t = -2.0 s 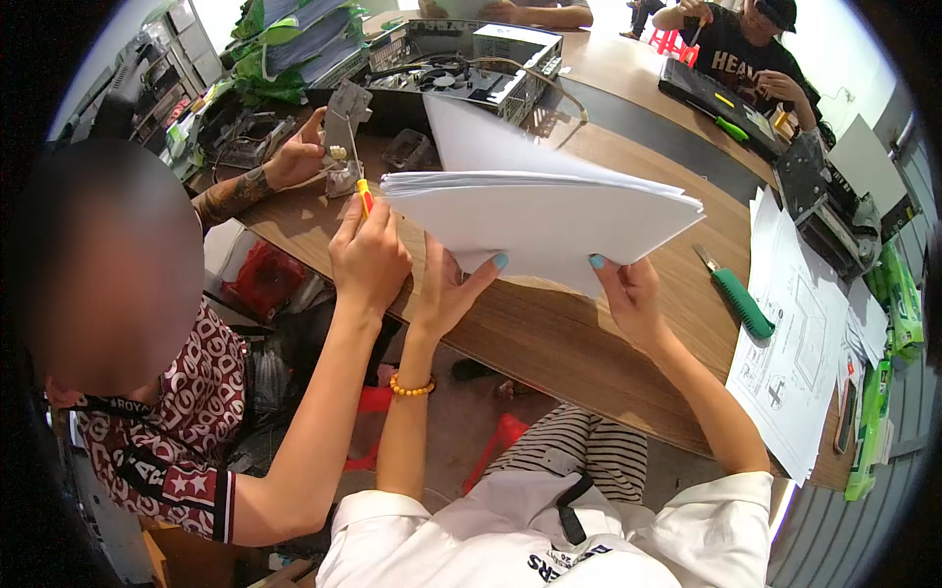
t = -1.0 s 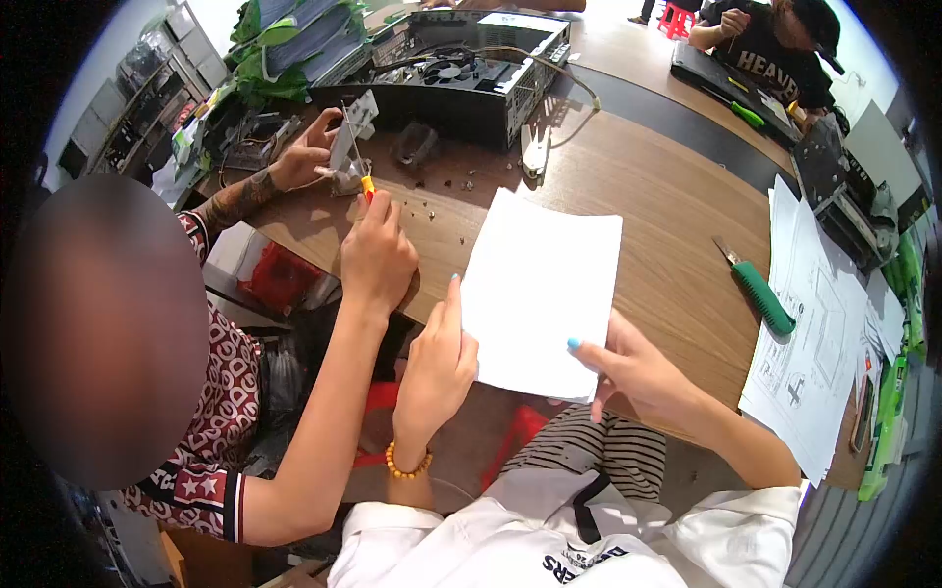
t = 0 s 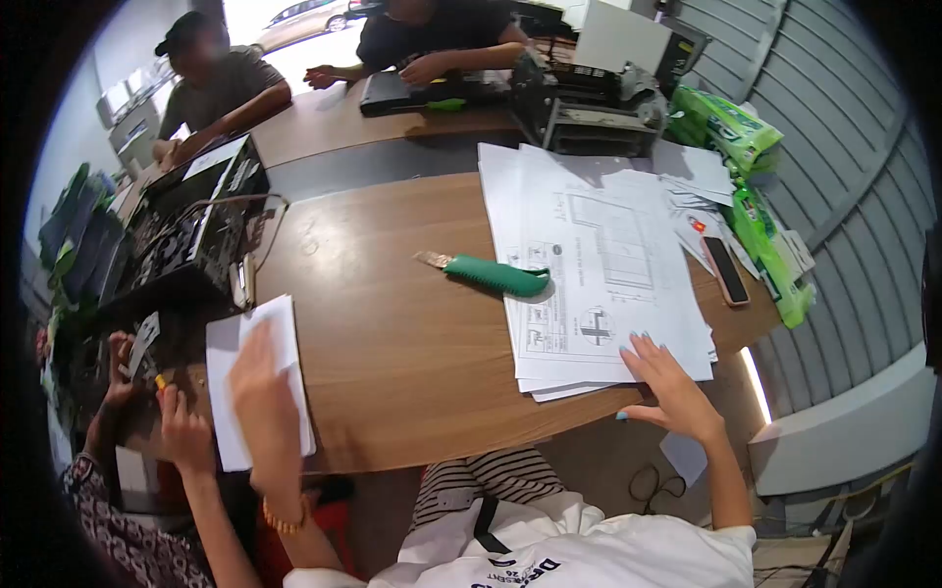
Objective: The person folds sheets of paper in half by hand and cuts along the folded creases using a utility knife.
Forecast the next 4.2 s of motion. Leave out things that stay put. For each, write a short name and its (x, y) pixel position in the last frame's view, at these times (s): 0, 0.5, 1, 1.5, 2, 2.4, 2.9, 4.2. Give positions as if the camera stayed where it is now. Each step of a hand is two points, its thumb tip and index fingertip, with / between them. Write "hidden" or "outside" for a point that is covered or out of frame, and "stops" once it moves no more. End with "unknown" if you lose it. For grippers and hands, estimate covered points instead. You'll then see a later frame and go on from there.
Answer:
green utility knife: (489, 273) (464, 263) (336, 248) (321, 234) stops
large white paper with printed drawing: (606, 265) (620, 276) (540, 279) (446, 375) (447, 277) (435, 269) (435, 271) (451, 266)
left hand: (275, 373)/(264, 320) (421, 255)/(443, 237) (337, 235)/(327, 216) (377, 299)/(368, 257) (317, 301)/(334, 288) (293, 283)/(319, 276) (314, 291)/(330, 275) (325, 313)/(328, 267)
right hand: (622, 411)/(629, 354) (671, 393)/(662, 376) (533, 426)/(525, 413) (468, 533)/(448, 523) (476, 226)/(477, 211) (461, 217)/(459, 195) (368, 195)/(356, 156) (310, 217)/(308, 210)

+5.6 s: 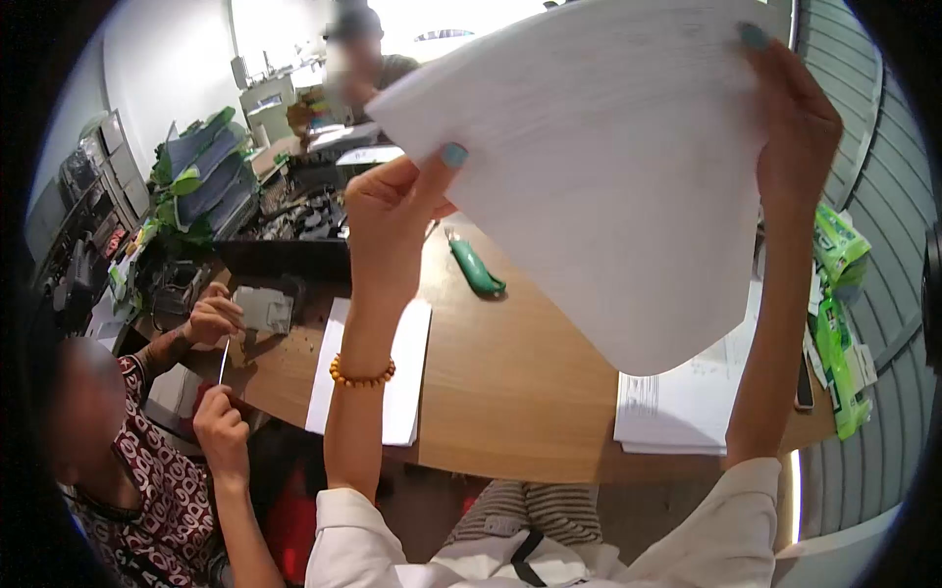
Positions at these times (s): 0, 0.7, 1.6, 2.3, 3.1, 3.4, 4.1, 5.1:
large white paper with printed drawing: (603, 176) (669, 194) (686, 321) (654, 324) (593, 352) (633, 345) (544, 397) (530, 542)
left hand: (445, 153)/(462, 166) (566, 213)/(574, 237) (576, 317)/(575, 331) (534, 352)/(533, 365) (531, 325)/(528, 336) (529, 441)/(536, 468) (461, 397)/(459, 397) (439, 536)/(417, 536)
right hand: (757, 63)/(759, 46) (767, 62)/(767, 60) (643, 153)/(653, 147) (665, 199)/(664, 191) (587, 249)/(577, 231) (630, 220)/(625, 211) (649, 249)/(658, 173) (740, 408)/(751, 409)

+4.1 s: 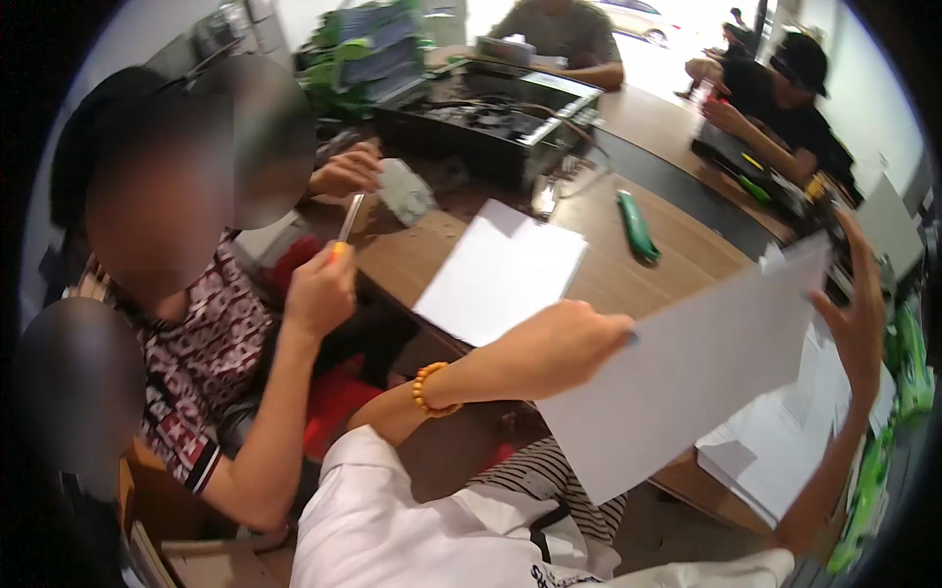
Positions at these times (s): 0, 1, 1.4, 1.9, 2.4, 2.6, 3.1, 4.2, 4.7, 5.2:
green utility knife: (636, 225) (636, 225) (636, 225) (636, 225) (637, 227) (637, 228) (638, 230) (717, 282) (705, 415) (703, 447)
large white paper with printed drawing: (684, 370) (598, 509) (630, 482) (629, 374) (628, 327) (645, 234) (522, 141) (523, 160) (554, 245) (566, 268)
left hand: (611, 337)/(606, 337) (520, 469)/(494, 459) (575, 437)/(585, 369) (470, 481)/(439, 382) (499, 402)/(356, 178) (558, 198)/(550, 187) (474, 155)/(467, 141) (458, 163)/(458, 158) (493, 231)/(488, 218) (509, 253)/(506, 238)
right hand: (811, 280)/(842, 216) (808, 470)/(811, 478) (716, 487)/(716, 475) (711, 374)/(705, 379) (704, 338)/(693, 337) (723, 269)/(708, 267) (624, 238)/(651, 228) (733, 325)/(765, 294) (711, 451)/(747, 430) (703, 482)/(740, 461)

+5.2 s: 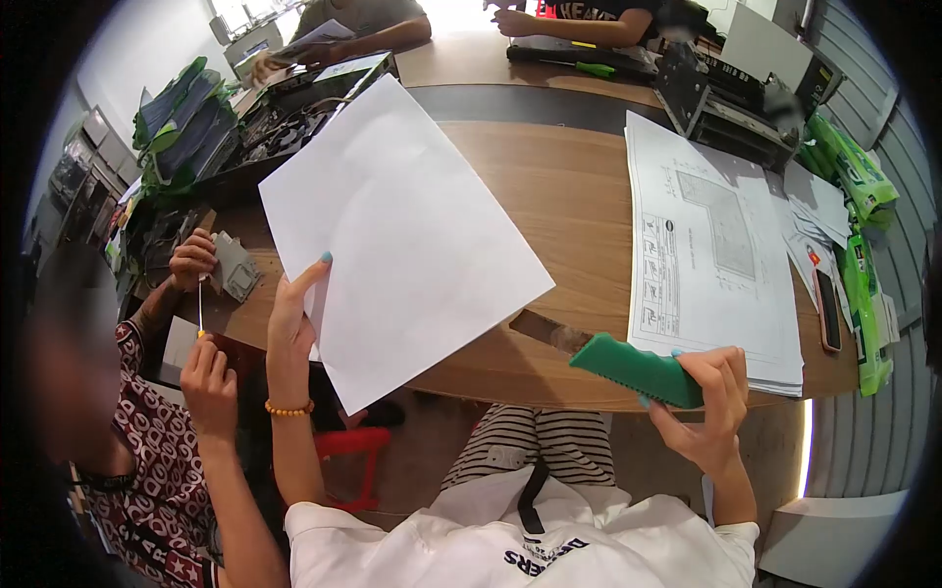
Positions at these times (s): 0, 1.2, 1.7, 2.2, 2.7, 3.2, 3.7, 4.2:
green utility knife: (621, 365) (607, 435) (608, 467) (602, 460) (609, 439) (617, 431) (605, 414) (610, 413)
large white paper with printed drawing: (395, 243) (475, 293) (484, 296) (478, 298) (473, 296) stops
left hand: (326, 259)/(325, 246) (530, 386)/(550, 333) (515, 424)/(558, 392) (491, 413)/(554, 396) (489, 413)/(550, 402) (489, 414)/(551, 403) (490, 416)/(544, 411) (486, 417)/(541, 411)
right hand: (651, 397)/(681, 361) (612, 467)/(615, 430) (619, 499)/(617, 465) (615, 490)/(611, 458) (629, 468)/(621, 433) (633, 457)/(624, 426) (629, 441)/(619, 408) (631, 440)/(619, 411)

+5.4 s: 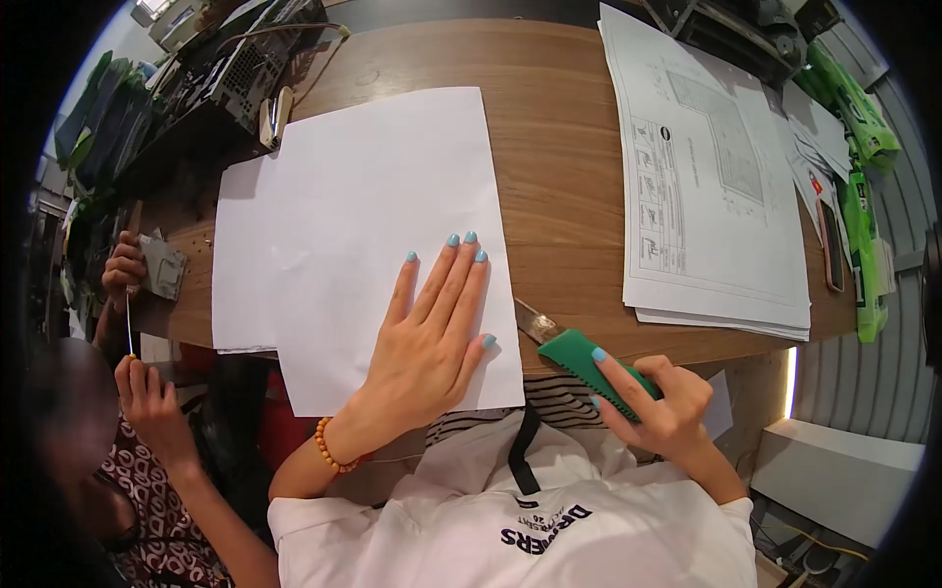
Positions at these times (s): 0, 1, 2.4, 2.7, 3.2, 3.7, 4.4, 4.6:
green utility knife: (583, 360) (549, 258) (553, 176) (544, 175) (531, 155) (526, 147) (522, 125) (510, 120)
right hand: (604, 392)/(600, 353) (573, 297)/(573, 246) (577, 211)/(577, 159) (571, 208)/(568, 153) (556, 188)/(552, 139) (553, 181)/(546, 133) (550, 152)/(535, 105) (542, 149)/(531, 107)

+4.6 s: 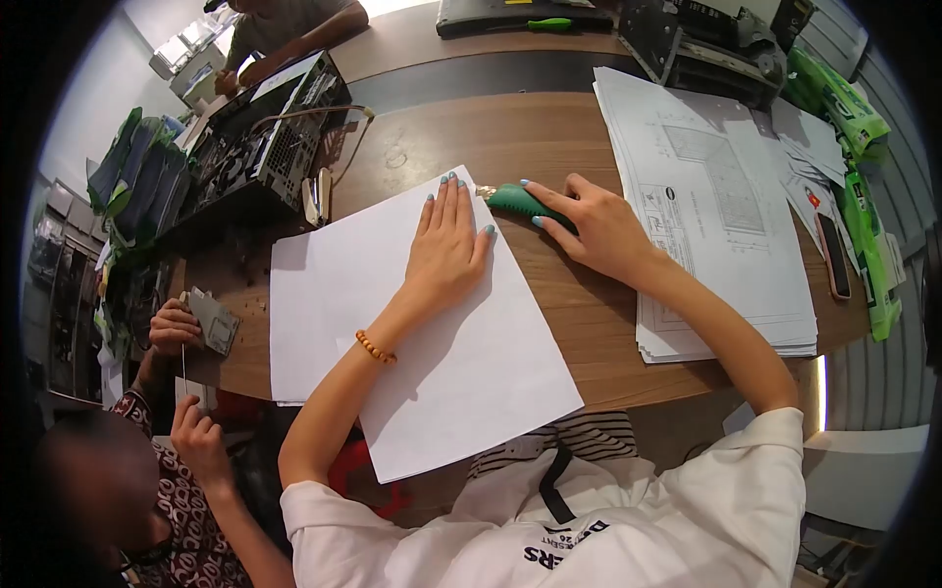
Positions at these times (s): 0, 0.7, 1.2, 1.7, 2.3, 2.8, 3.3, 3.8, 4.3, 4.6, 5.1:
green utility knife: (520, 201) (521, 193) (506, 178) (556, 135) (539, 144) (604, 192) stops
large white paper with printed drawing: (442, 326) (439, 324) (438, 325) (434, 324) (433, 321) (435, 318) (443, 302) (468, 144) (466, 148) (466, 167) (432, 115)
left hand: (483, 230)/(460, 187) (484, 230)/(458, 188) (481, 229)/(458, 185) (484, 231)/(455, 187) (451, 224)/(452, 193) (421, 217)/(417, 179) (403, 207)/(386, 162) (387, 194)/(409, 187) (390, 192)/(414, 181) (375, 181)/(408, 171) (329, 192)/(331, 155)
right hand: (549, 222)/(536, 186) (554, 212)/(532, 174) (532, 192)/(515, 161) (584, 158)/(570, 124) (545, 163)/(545, 137) (467, 231)/(474, 209) (480, 227)/(476, 228) (571, 119)/(554, 110) (547, 125)/(540, 104) (548, 135)/(538, 110) (561, 121)/(558, 87)

